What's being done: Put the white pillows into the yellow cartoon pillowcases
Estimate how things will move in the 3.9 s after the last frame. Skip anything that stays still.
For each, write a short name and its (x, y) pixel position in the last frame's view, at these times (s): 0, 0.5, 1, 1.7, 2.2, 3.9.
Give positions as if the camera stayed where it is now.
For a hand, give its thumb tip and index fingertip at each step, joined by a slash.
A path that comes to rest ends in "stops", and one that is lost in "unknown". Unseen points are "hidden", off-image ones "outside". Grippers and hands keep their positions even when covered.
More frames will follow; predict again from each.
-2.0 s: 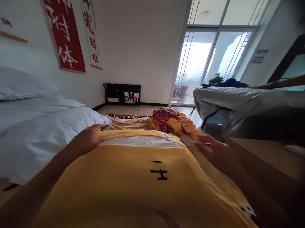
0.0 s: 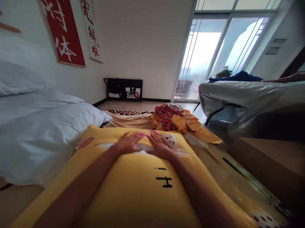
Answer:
pillow in yellow cartoon pillowcase: (141, 176) (139, 174) (135, 178) (136, 178) (138, 177) (139, 165)
left hand: (141, 145)/(145, 131) (118, 152)/(123, 134) (119, 149)/(121, 136) (108, 149)/(119, 137) (110, 147)/(119, 136) (105, 145)/(116, 134)
right hand: (148, 149)/(148, 131) (170, 159)/(165, 138) (169, 155)/(171, 141) (171, 159)/(170, 143) (171, 158)/(171, 143) (176, 145)/(171, 137)

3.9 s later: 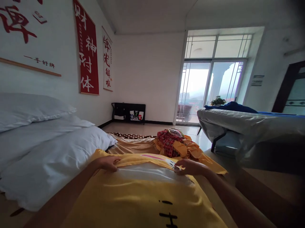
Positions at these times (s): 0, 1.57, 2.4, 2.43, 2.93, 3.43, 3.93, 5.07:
pillow in yellow cartoon pillowcase: (143, 193) (139, 202) (140, 198) (140, 198) (142, 196) (142, 196) (139, 195) (138, 192)
left hand: (114, 169)/(122, 159) (110, 175)/(119, 161) (135, 178)/(130, 188) (134, 177)/(128, 187) (127, 178)/(121, 189) (127, 183)/(124, 187) (124, 182)/(120, 186) (113, 180)/(114, 182)
right hand: (177, 173)/(172, 164) (178, 184)/(175, 174) (164, 184)/(165, 191) (165, 184)/(168, 192) (172, 187)/(176, 198) unknown

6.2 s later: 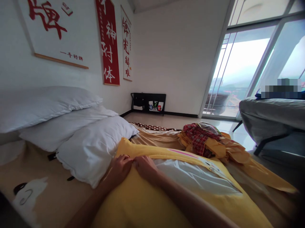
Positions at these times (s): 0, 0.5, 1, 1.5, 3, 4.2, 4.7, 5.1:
pillow in yellow cartoon pillowcase: (169, 189) (169, 189) (170, 195) (171, 197) stops

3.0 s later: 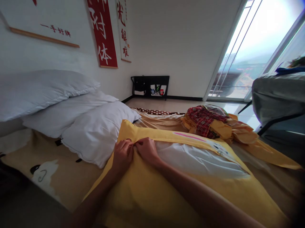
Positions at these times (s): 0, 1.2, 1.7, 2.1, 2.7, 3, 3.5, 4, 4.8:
right hand: (137, 144)/(134, 147) (138, 147)/(137, 150) (140, 149)/(139, 150) (140, 147)/(140, 150) (139, 145)/(138, 150) (142, 147)/(142, 151) (143, 149)/(144, 152) (146, 152)/(147, 157) (145, 155)/(146, 160)

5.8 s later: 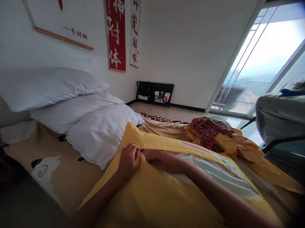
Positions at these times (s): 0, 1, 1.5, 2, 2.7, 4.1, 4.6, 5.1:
pillow in yellow cartoon pillowcase: (174, 187) (173, 187) (174, 185) (175, 186) (176, 185) (178, 184) (179, 187) (180, 192)
left hand: (138, 150)/(140, 151) (140, 146)/(139, 150) (140, 144)/(139, 148) (142, 146)/(143, 148) (146, 141)/(141, 142) (157, 146)/(154, 148) (157, 151)/(156, 154) (156, 154)/(153, 157)

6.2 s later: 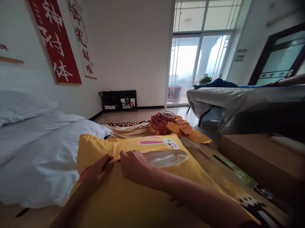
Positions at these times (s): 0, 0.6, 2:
left hand: (114, 162)/(114, 164) (116, 162)/(116, 166) (145, 157)/(145, 159)
right hand: (125, 165)/(124, 163) (149, 155)/(153, 160) (160, 156)/(165, 159)

